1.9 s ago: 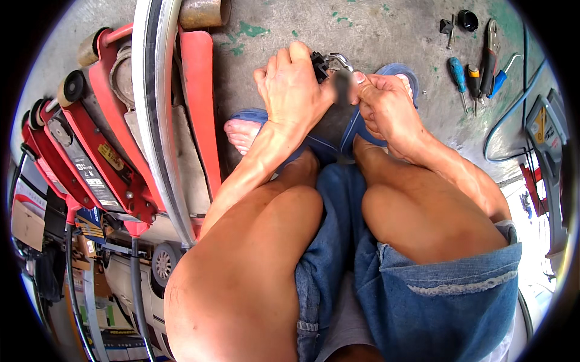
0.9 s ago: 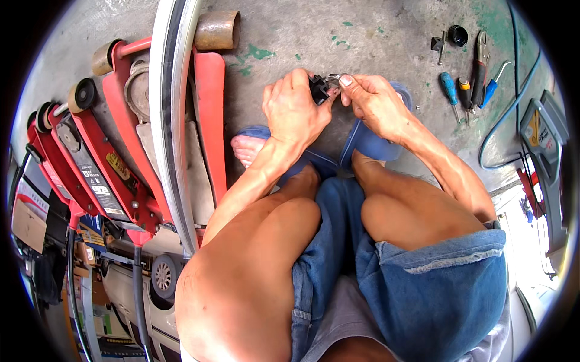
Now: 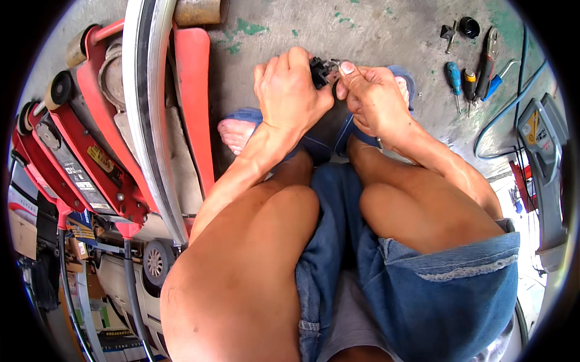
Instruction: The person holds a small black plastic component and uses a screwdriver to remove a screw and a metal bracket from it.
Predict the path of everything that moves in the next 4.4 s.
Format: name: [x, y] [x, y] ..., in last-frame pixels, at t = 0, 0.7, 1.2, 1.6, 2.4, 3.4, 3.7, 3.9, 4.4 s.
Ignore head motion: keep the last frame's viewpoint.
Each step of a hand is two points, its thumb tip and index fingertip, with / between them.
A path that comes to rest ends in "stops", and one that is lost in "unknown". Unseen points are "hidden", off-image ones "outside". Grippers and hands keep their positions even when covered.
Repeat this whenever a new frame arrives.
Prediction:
black plastic lamp housing with bracket: [319, 72] [320, 73] [317, 72] [280, 50] [291, 29] [269, 39] [269, 34] [272, 29] [274, 25]
L-shaped chrome socket wrench: [338, 65] [337, 66] hidden hidden [379, 24] stops
left hand: [328, 76]/[307, 63] [335, 82]/[307, 62] [331, 80]/[304, 66] [308, 58]/[281, 46] [316, 40]/[282, 21] [293, 49]/[276, 21] [295, 43]/[276, 14] [298, 40]/[281, 15] [292, 44]/[263, 1]
right hand: [343, 63]/[342, 96] [342, 64]/[340, 96] [335, 68]/[332, 98] [307, 49]/[312, 66] [326, 66]/[334, 50] [319, 47]/[323, 40] [322, 50]/[328, 41] stops

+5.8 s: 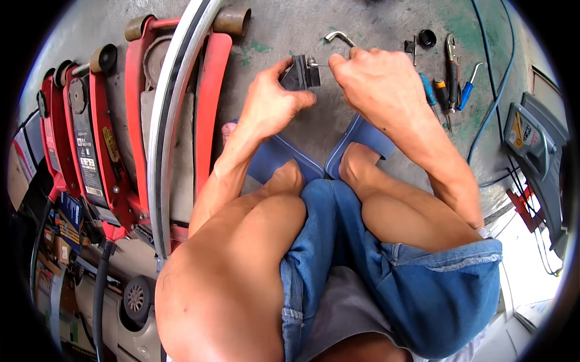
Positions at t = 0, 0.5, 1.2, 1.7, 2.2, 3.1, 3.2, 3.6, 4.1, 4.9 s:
black plastic lamp housing with bracket: [300, 74] [304, 96] [304, 100] [303, 95] [303, 103] [293, 93] stops
small silver open-end wrench: [324, 65] [331, 85] [327, 90] [327, 83] [328, 92] [317, 85] stops
left hand: [310, 100]/[295, 68] [312, 120]/[300, 85] [309, 127]/[304, 106] [310, 124]/[301, 91] [309, 134]/[292, 90] [296, 112]/[287, 83] [297, 114]/[283, 77] stops
right hand: [350, 75]/[354, 74] [363, 94]/[359, 85] [362, 103]/[351, 92] [364, 95]/[356, 87] [360, 101]/[354, 93] [340, 97]/[341, 91] [341, 98]/[340, 89] [338, 94]/[337, 86] [333, 93]/[335, 86] [320, 88]/[336, 85]

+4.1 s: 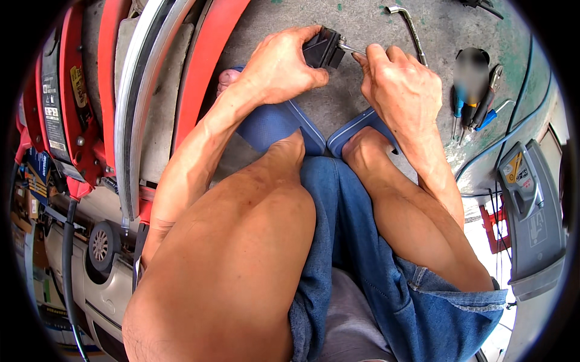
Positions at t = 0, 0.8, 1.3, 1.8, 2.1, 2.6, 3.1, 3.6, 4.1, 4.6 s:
black plastic lamp housing with bracket: [324, 49] [323, 50] [324, 49] [327, 43] [311, 47] [308, 57] [312, 61] [323, 76] [330, 90] [332, 92]
small silver open-end wrench: [356, 52] [358, 53] [358, 52] [363, 50] [389, 33] [370, 47] [368, 46] [389, 33] [394, 47] [397, 47]
left hand: [322, 77]/[313, 29] [323, 77]/[314, 30] [325, 78]/[315, 30] [325, 72]/[313, 32] [324, 46]/[331, 50] [297, 12]/[345, 33] [291, 6]/[348, 33] [313, 19]/[366, 60] [320, 24]/[376, 74] [327, 37]/[357, 67]
right hand: [371, 71]/[379, 64] [359, 60]/[380, 65] [365, 63]/[379, 64] [381, 66]/[384, 59] [393, 47]/[401, 45] [376, 57]/[383, 54] [371, 56]/[377, 53] [374, 43]/[363, 30] [374, 66]/[361, 42] [367, 65]/[361, 48]

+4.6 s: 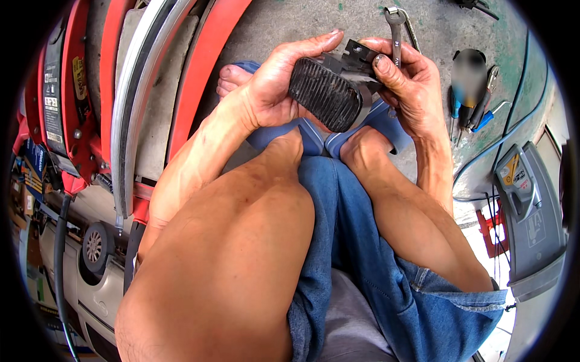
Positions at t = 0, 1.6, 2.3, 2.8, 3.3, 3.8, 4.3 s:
black plastic lamp housing with bracket: [333, 87] [338, 88] [345, 119] [340, 67] [339, 75] [341, 81] [337, 79]
small silver open-end wrench: [397, 43] [402, 44] [386, 81] [393, 56] [380, 75] [380, 80] [377, 86]
left hand: [329, 33]/[358, 63] [335, 40]/[357, 60] [346, 108]/[378, 121] [354, 113]/[362, 63] [360, 114]/[363, 71] [360, 124]/[362, 85] [356, 125]/[345, 78]
right hand: [368, 60]/[361, 45] [371, 67]/[366, 40] [376, 119]/[366, 63] [400, 76]/[391, 58] [389, 85]/[387, 71] [386, 86]/[380, 73] [385, 89]/[381, 78]

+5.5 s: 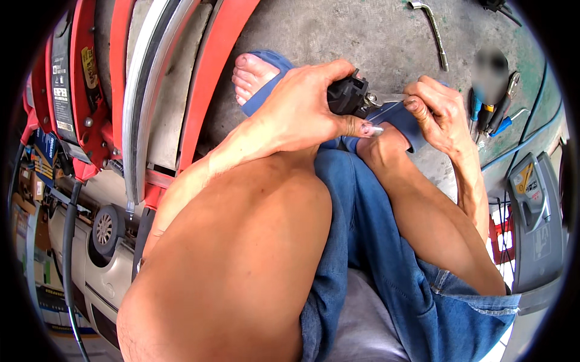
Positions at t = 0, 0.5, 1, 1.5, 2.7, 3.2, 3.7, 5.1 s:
black plastic lamp housing with bracket: [348, 94] [338, 91] [338, 93] [341, 86] [348, 71] [347, 67] [346, 69] [348, 79]
small silver open-end wrench: [390, 100] [380, 97] [377, 98] [376, 93] [380, 79] [375, 73] [372, 75] [384, 81]
left hand: [365, 136]/[349, 85] [357, 128]/[338, 87] [354, 128]/[333, 92] [358, 119]/[333, 82] [365, 100]/[338, 69] [365, 93]/[331, 67] [366, 94]/[336, 66] [362, 106]/[354, 88]
right hand: [402, 99]/[407, 96] [390, 95]/[401, 101] [385, 103]/[398, 106] [389, 94]/[398, 101] [390, 83]/[409, 96] [386, 78]/[403, 92] [384, 80]/[398, 95] [394, 84]/[393, 78]

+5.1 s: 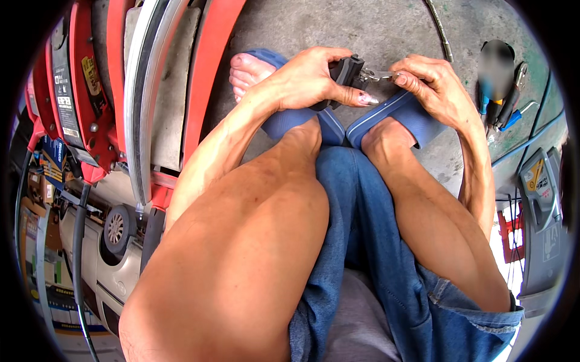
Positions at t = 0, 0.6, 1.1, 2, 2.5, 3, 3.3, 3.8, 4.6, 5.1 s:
small silver open-end wrench: [383, 75] [381, 75] [381, 76] [377, 71] [378, 72] [380, 76] [378, 75] [379, 77] [407, 42] [402, 50]
left hand: [362, 102]/[353, 84] [361, 107]/[354, 88] [360, 106]/[351, 88] [362, 100]/[350, 71] [365, 98]/[348, 81] [375, 101]/[348, 75] [375, 97]/[345, 75] [376, 99]/[348, 69] [387, 96]/[380, 73] [387, 87]/[387, 69]
right hand: [394, 78]/[393, 72] [392, 76]/[392, 77] [390, 78]/[391, 75] [381, 70]/[397, 74] [380, 74]/[395, 80] [386, 78]/[400, 89] [385, 77]/[398, 88] [379, 83]/[396, 97] [412, 55]/[417, 51] [409, 66]/[410, 57]

